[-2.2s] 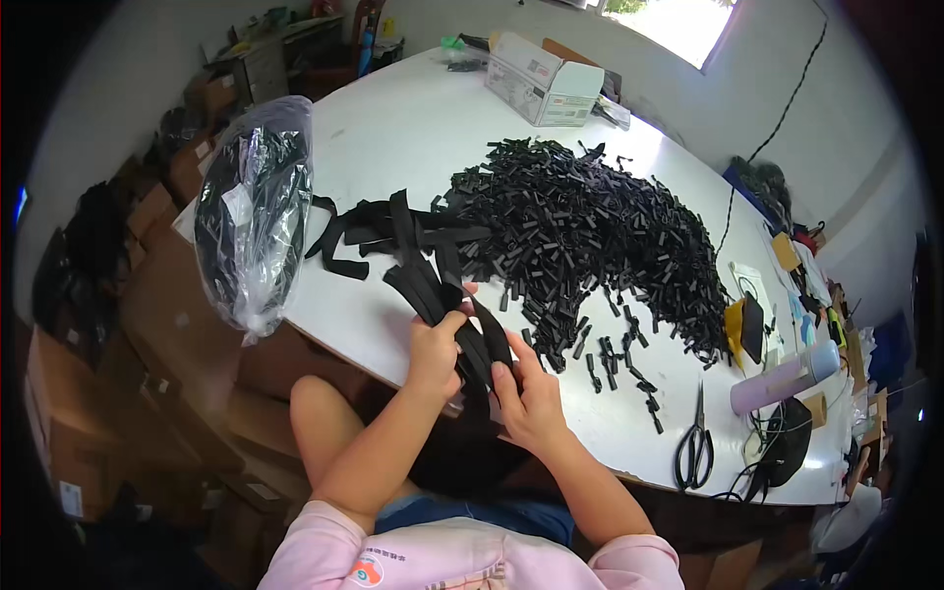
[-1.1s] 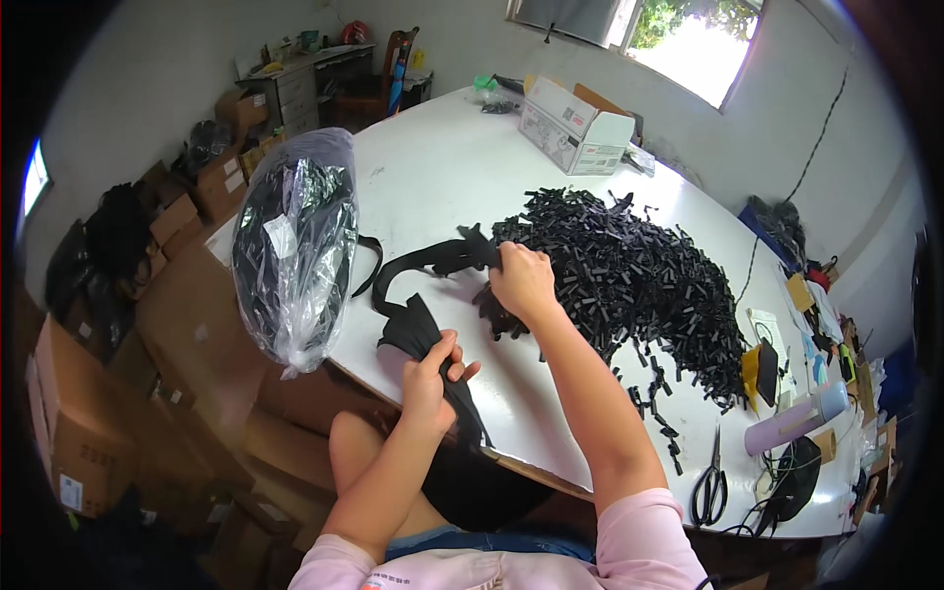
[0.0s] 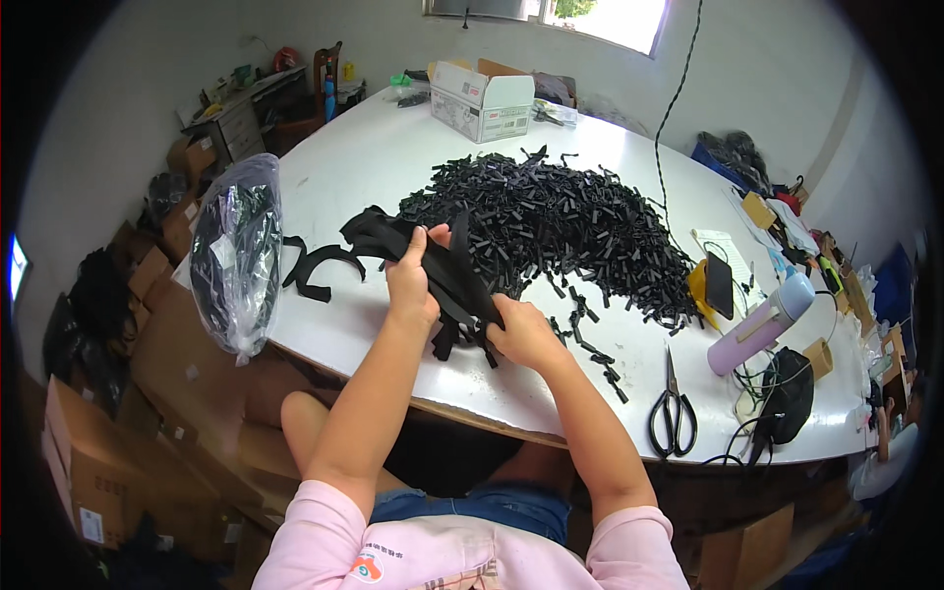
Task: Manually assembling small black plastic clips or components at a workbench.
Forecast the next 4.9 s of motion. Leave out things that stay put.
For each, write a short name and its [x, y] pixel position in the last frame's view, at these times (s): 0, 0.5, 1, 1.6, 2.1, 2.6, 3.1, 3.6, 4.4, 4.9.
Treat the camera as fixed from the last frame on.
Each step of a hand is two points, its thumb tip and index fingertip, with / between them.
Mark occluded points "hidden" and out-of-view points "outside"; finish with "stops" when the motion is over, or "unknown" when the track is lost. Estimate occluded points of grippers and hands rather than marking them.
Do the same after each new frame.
bundle of black zipper strips: [428, 268] [417, 283] [418, 299] [276, 359] [306, 355] [377, 357] [404, 377] [412, 384] [445, 397] [450, 398]
narrow black zipper strip: [301, 248] [301, 248] [301, 248] [301, 248] [325, 264] hidden hidden hidden hidden hidden
left hand: [421, 228]/[430, 229] [401, 229]/[407, 240] [429, 265]/[426, 280] [257, 334]/[268, 337] [312, 321]/[320, 331] [386, 332]/[396, 332] [418, 356]/[425, 353] [450, 395]/[460, 394] [479, 431]/[485, 430] [485, 463]/[494, 404]
right hand: [496, 324]/[499, 311] [496, 325]/[493, 317] [455, 327]/[461, 319] [330, 269]/[302, 245] [347, 283]/[348, 272] [467, 410]/[448, 370] [470, 454]/[458, 409] [542, 393]/[550, 392] [537, 381]/[538, 388] [470, 441]/[473, 428]

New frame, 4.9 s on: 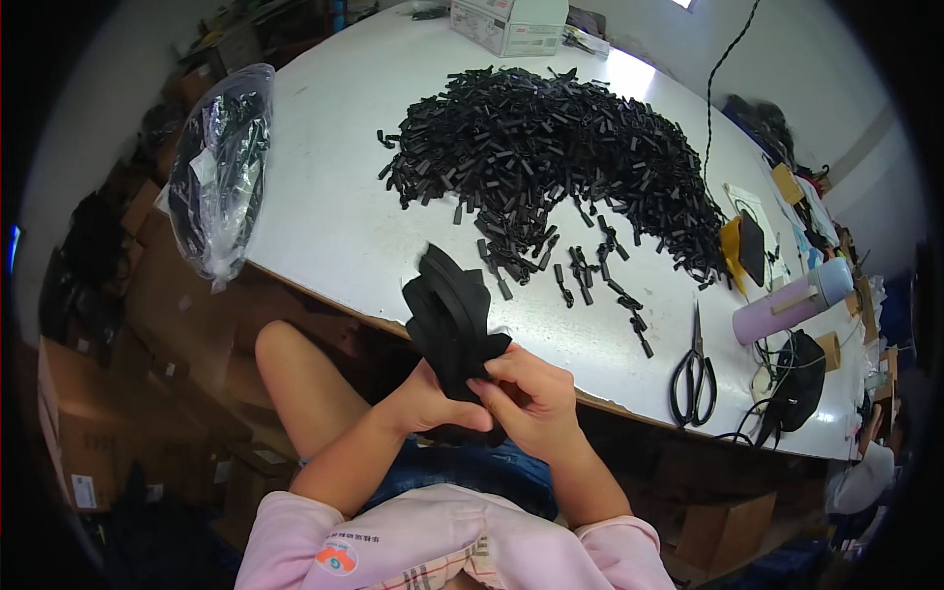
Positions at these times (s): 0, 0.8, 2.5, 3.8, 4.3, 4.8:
bundle of black zipper strips: [454, 336] [424, 324] [337, 339] [455, 357] [439, 369] [463, 446]
left hand: [493, 423]/[506, 347] [475, 347]/[483, 339] [348, 307]/[362, 310] [487, 407]/[486, 394] [490, 405]/[481, 391] [491, 423]/[501, 404]
right hand: [476, 392]/[480, 377] [666, 379]/[669, 373] outside [495, 397]/[498, 374] [508, 403]/[507, 392] [509, 405]/[505, 410]

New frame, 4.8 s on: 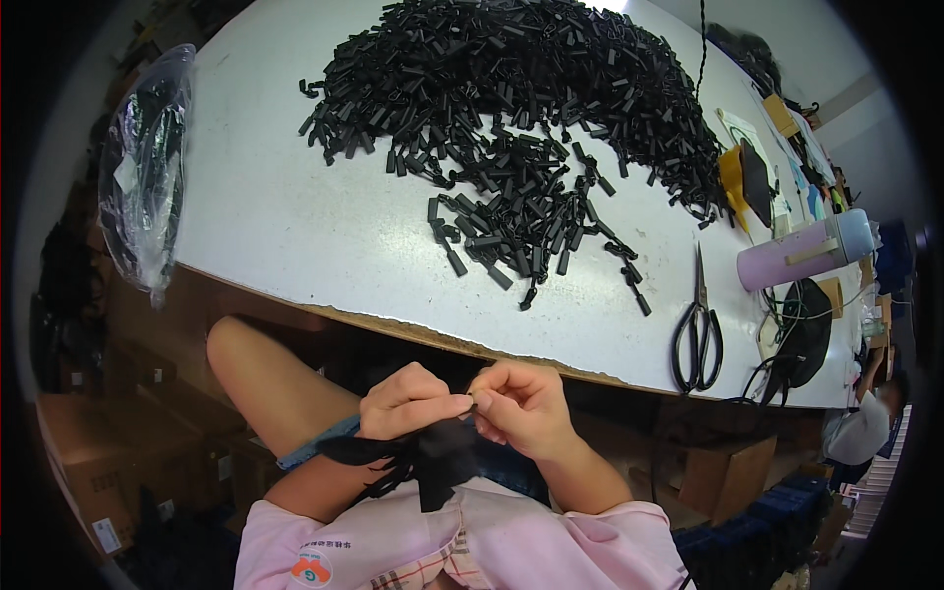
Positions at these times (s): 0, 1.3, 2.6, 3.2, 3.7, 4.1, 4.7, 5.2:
bundle of black zipper strips: [428, 450] [404, 358] [392, 350] [391, 354] [392, 357] [400, 378] [412, 373] [404, 385]
left hand: [459, 416]/[466, 399] [462, 386]/[455, 361] [456, 389]/[456, 365] [456, 387]/[462, 362] [455, 391]/[459, 359] [468, 401]/[469, 379] [460, 410]/[457, 378] [461, 406]/[460, 388]
right hand: [478, 395]/[473, 400] [485, 376]/[486, 367] [477, 386]/[480, 384] [470, 388]/[471, 379] [475, 388]/[473, 383] [477, 390]/[473, 387] [474, 404]/[475, 386] [478, 406]/[481, 389]

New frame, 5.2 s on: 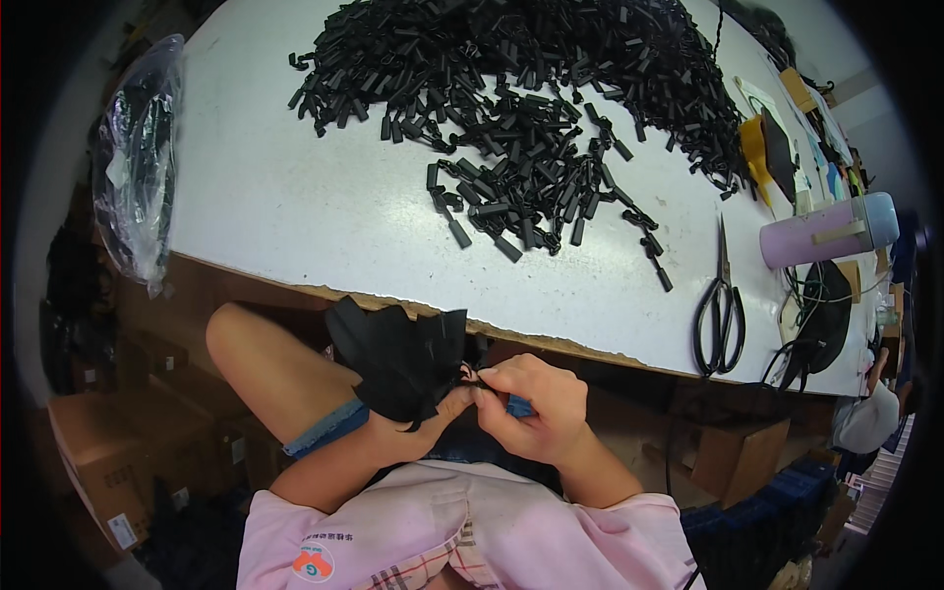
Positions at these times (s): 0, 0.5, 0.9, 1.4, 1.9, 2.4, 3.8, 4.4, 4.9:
bundle of black zipper strips: [406, 369] [388, 371] [422, 332] [372, 387] [354, 321] [379, 324] [383, 345] [394, 334] [394, 342]
black zipper slider with pull tab: hidden hidden [508, 249] [508, 249] [482, 228] [488, 257] stops
left hand: [468, 391]/[467, 370] [466, 396]/[466, 381] [462, 375]/[460, 345] [458, 393]/[457, 371] [411, 344]/[407, 328] [440, 351]/[437, 331] [455, 370]/[451, 338] [460, 370]/[459, 339] [461, 376]/[467, 348]
right hand: [485, 390]/[489, 373] [478, 401]/[483, 383] [464, 373]/[472, 354] [474, 372]/[467, 376] [502, 272]/[499, 246] [516, 276]/[518, 267] [475, 370]/[480, 360] [478, 362]/[484, 361] [477, 375]/[479, 376]

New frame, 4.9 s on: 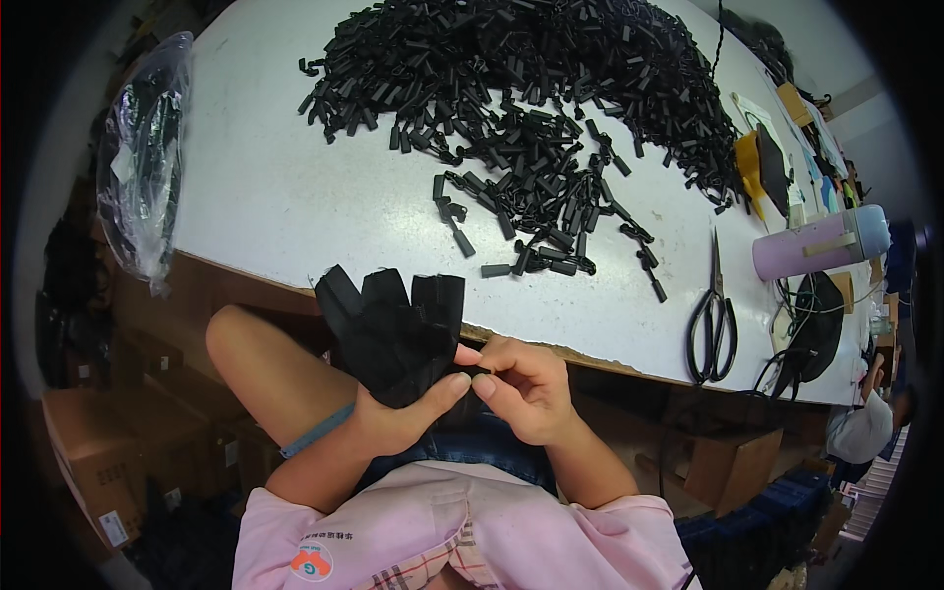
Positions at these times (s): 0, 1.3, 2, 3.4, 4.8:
bundle of black zipper strips: [398, 347] [392, 347] [409, 324] [402, 334] [389, 309]
black zipper slider with pull tab: [496, 270] [496, 270] [509, 254] [483, 363] hidden
left hand: [463, 380]/[469, 353] [460, 387]/[447, 360] [460, 359]/[455, 338] [463, 373]/[458, 345] [444, 345]/[441, 337]
right hand: [478, 379]/[480, 381] [472, 381]/[471, 378] [548, 285]/[550, 272] [487, 377]/[486, 373] [460, 404]/[465, 382]

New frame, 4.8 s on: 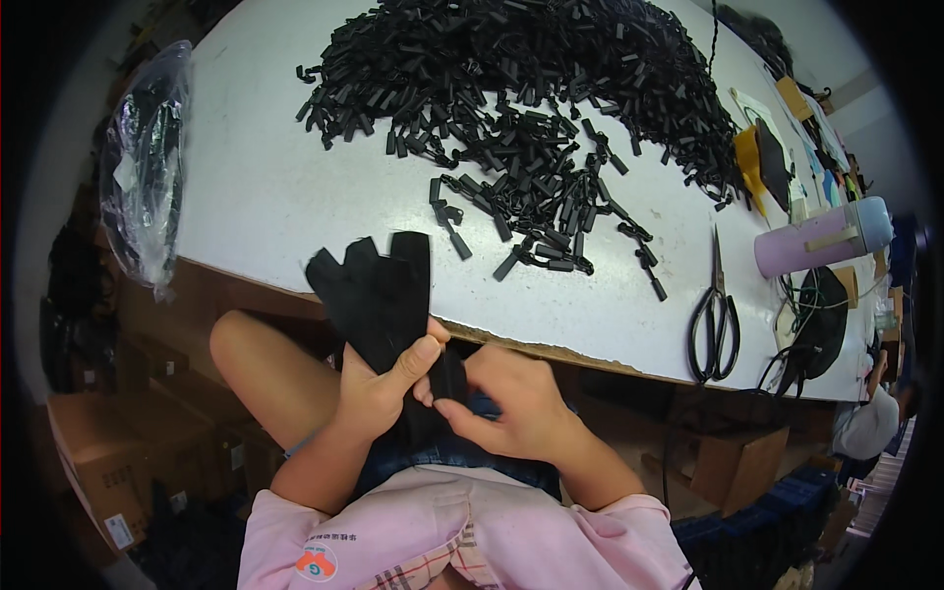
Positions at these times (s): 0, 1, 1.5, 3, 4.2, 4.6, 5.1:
bundle of black zipper strips: [383, 313] [402, 324] [417, 322] [407, 336] [406, 335] [401, 329] [405, 313]
black zipper slider with pull tab: [580, 264] [580, 264] [582, 272] [475, 353] [475, 352] [474, 367] hidden
left hand: [438, 347]/[436, 339] [456, 362]/[463, 352] [467, 358]/[465, 341] [467, 365]/[461, 335] [462, 367]/[470, 341] [457, 369]/[461, 352] [431, 339]/[445, 337]
right hand: [456, 405]/[461, 384] [575, 294]/[579, 276] [585, 289]/[592, 274] [483, 366]/[490, 354] [480, 370]/[480, 370] [479, 378]/[483, 368] [458, 388]/[468, 362]

